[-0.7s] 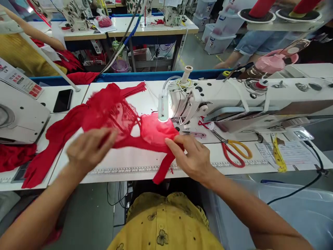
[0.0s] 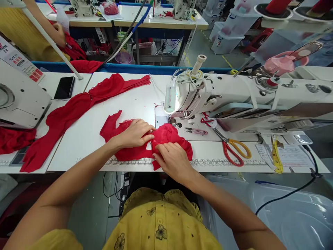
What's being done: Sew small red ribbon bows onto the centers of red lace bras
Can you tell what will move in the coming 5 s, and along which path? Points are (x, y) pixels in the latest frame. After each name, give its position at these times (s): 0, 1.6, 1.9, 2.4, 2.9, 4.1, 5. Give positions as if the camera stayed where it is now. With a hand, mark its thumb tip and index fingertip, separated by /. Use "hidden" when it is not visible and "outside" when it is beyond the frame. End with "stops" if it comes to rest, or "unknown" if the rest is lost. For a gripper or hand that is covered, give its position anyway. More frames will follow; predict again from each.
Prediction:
red lace bra: (148, 142) (122, 126) (138, 142) (135, 134) (136, 128) (136, 124) (137, 123)
right hand: (155, 152)/(159, 153) (138, 120)/(139, 127) (170, 139)/(173, 141) (176, 133)/(170, 130) (178, 132)/(171, 129) (179, 132)/(170, 128) (182, 132)/(172, 129)

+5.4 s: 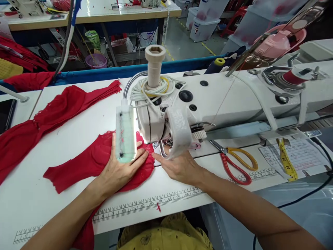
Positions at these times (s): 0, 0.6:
right hand: (165, 158)/(153, 153) (186, 148)/(181, 143)

